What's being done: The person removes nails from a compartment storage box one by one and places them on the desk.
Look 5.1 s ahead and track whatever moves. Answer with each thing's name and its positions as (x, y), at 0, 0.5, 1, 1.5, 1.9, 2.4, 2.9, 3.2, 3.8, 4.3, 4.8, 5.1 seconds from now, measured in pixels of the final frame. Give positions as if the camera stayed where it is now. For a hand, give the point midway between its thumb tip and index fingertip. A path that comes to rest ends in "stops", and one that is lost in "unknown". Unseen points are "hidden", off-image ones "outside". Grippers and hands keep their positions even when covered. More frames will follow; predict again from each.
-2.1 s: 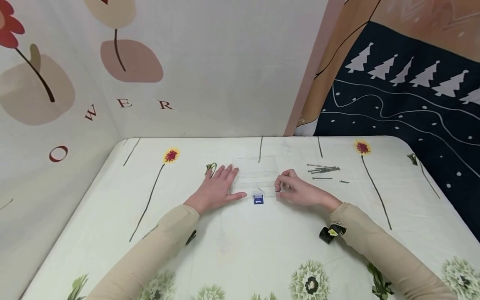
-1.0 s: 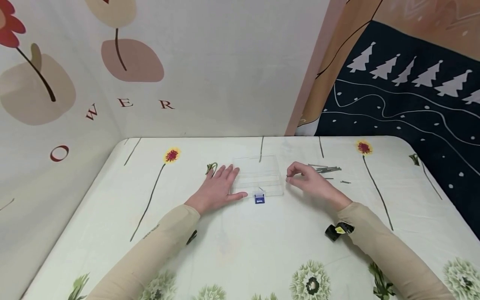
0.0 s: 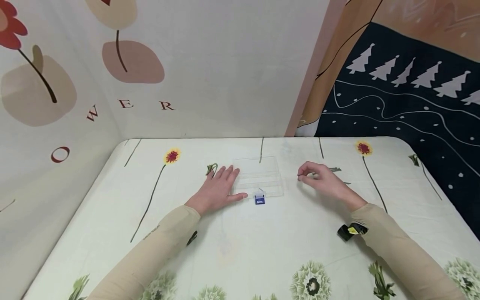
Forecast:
short dark nail: (299, 178) (306, 178) (318, 177) (329, 176) (337, 179) (345, 180) (348, 181) (347, 180) stops
right hand: (293, 177) (302, 177) (312, 176) (323, 176) (333, 180) (341, 182) (344, 186) (343, 185) (341, 177) (325, 177) (309, 173) (297, 173)

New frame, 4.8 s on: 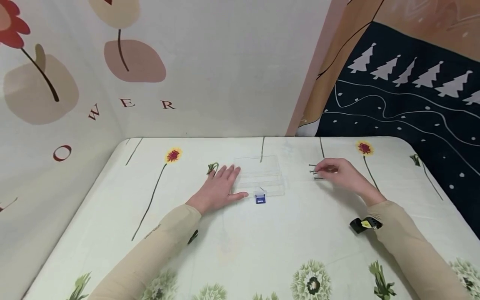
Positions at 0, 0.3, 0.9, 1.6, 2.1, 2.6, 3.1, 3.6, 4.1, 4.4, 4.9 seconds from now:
short dark nail: (263, 189) (263, 189) (263, 189) (263, 189) (263, 191) (268, 193) (268, 192) (268, 192) (265, 190) (268, 191) (277, 194)
right hand: (310, 172) (298, 173) (277, 181) (261, 194) (260, 197) (267, 195) (268, 197) (268, 196) (264, 195) (265, 195) (274, 197)

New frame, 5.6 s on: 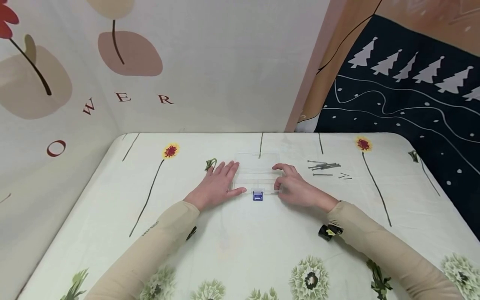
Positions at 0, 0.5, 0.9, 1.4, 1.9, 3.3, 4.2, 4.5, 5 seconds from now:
short dark nail: (275, 191) (275, 190) (272, 188) (274, 190) (272, 190) (273, 190) (274, 187) (277, 183) (288, 177)
right hand: (273, 195) (273, 194) (270, 194) (271, 195) (271, 192) (270, 195) (268, 189) (271, 184) (285, 179)

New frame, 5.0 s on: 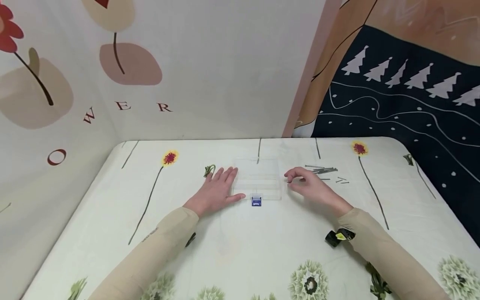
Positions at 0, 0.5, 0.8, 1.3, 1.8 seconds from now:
short dark nail: (286, 181) (302, 184) (311, 185) (333, 184) hidden
right hand: (283, 183) (297, 185) (307, 186) (329, 184) unknown

